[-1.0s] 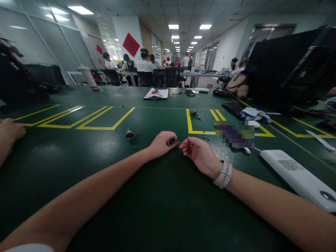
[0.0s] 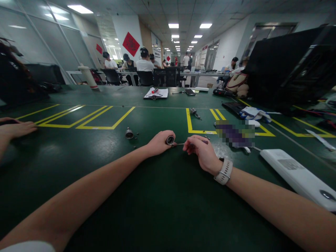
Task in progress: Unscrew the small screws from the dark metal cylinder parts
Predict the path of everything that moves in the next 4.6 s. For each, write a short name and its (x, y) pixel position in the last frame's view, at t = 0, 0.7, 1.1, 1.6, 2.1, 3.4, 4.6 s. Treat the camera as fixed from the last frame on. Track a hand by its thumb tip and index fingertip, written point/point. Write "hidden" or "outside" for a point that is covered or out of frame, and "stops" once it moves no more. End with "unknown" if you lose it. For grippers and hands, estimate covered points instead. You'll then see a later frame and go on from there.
left hand: (177, 145)/(173, 142) (178, 146)/(173, 142) (175, 144)/(173, 142) (175, 141)/(171, 140) (173, 140)/(171, 141) stops
right hand: (188, 139)/(186, 146) (189, 139)/(186, 147) (181, 144)/(177, 148) stops

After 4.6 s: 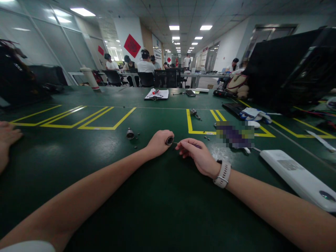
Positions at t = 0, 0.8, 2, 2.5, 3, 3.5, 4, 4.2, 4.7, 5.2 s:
right hand: (182, 142)/(179, 146) (185, 139)/(182, 145) (188, 142)/(187, 149) (182, 144)/(179, 150) (181, 144)/(177, 149) (183, 142)/(179, 148) (183, 142)/(179, 148) (183, 142)/(180, 148) (186, 140)/(182, 146) (187, 139)/(185, 145)

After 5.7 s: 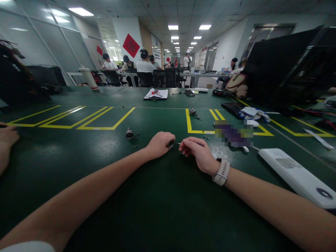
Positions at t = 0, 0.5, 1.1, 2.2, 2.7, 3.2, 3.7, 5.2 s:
left hand: (171, 144)/(172, 145) (172, 144)/(172, 145) (172, 144)/(173, 146) (171, 143)/(172, 145) (173, 144)/(173, 145) (171, 143)/(172, 144) (173, 142)/(172, 142) (185, 155)/(178, 149)

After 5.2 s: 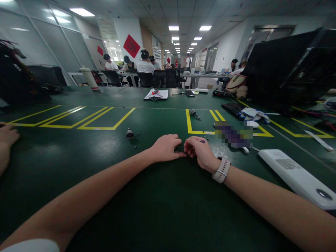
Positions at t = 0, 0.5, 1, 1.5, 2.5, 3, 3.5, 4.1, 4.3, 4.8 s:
dark metal cylinder part: (177, 147) (179, 160) (180, 177) (182, 203) (173, 163) (177, 173) (175, 175) stops
purple-handled screwdriver: (195, 143) (201, 135) (184, 145) (197, 155) (206, 179) (217, 187) (207, 213) (203, 222) stops
left hand: (185, 155)/(178, 149) (181, 154)/(179, 156) (200, 208)/(193, 203) (189, 223)/(188, 194) (173, 168)/(177, 155) (181, 178)/(182, 163) (182, 178)/(183, 167) stops
right hand: (186, 142)/(186, 147) (200, 131)/(202, 134) (180, 141)/(176, 145) (185, 153)/(184, 157) (189, 175)/(195, 192) (199, 182)/(195, 189) (189, 200)/(185, 201) (186, 206)/(185, 210) stops

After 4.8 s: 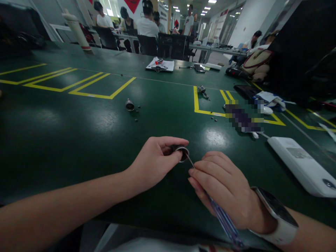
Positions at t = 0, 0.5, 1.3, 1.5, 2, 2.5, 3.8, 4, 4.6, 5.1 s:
dark metal cylinder part: (181, 153) (177, 146) (179, 142) (181, 144) (183, 147) (181, 150) (180, 146) (183, 145) (188, 148) (189, 152)
purple-handled screwdriver: (211, 200) (233, 156) (216, 154) (229, 147) (219, 178) (216, 183) (219, 160) (217, 154) (243, 149) (235, 177)
left hand: (187, 154)/(193, 145) (185, 147)/(186, 138) (182, 144)/(185, 133) (181, 145)/(186, 134) (188, 151)/(189, 137) (188, 151)/(190, 140) (188, 149)/(188, 137) (188, 151)/(186, 135) (192, 153)/(188, 140) (193, 157)/(191, 145)
right hand: (194, 181)/(189, 184) (211, 155)/(214, 172) (203, 149)/(206, 162) (217, 143)/(214, 155) (200, 172)/(194, 175) (198, 176)/(191, 179) (201, 158)/(205, 173) (200, 153)/(205, 166) (234, 141)/(224, 153) (214, 170)/(205, 175)

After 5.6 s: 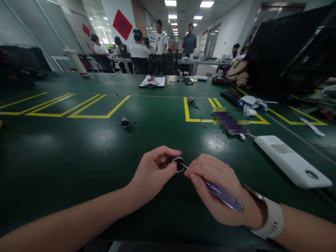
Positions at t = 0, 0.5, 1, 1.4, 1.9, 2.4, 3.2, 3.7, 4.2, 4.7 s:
dark metal cylinder part: (178, 165) (176, 165) (168, 133) (162, 120) (163, 124) (163, 124) (163, 125) (165, 127) stops
purple-handled screwdriver: (209, 184) (207, 188) (199, 136) (185, 122) (180, 130) (179, 125) (179, 126) (182, 131) (183, 127) (179, 128)
left hand: (181, 164)/(182, 158) (178, 163)/(182, 157) (172, 142)/(173, 128) (171, 124)/(165, 119) (169, 126)/(166, 125) (168, 126)/(167, 127) stops
right hand: (193, 180)/(184, 182) (193, 184)/(186, 186) (186, 135)/(183, 137) (177, 120)/(177, 121) (173, 130)/(168, 129) (180, 123)/(175, 124) (181, 123)/(175, 125) (173, 129)/(171, 132) (177, 125)/(172, 127) (179, 124)/(175, 126)

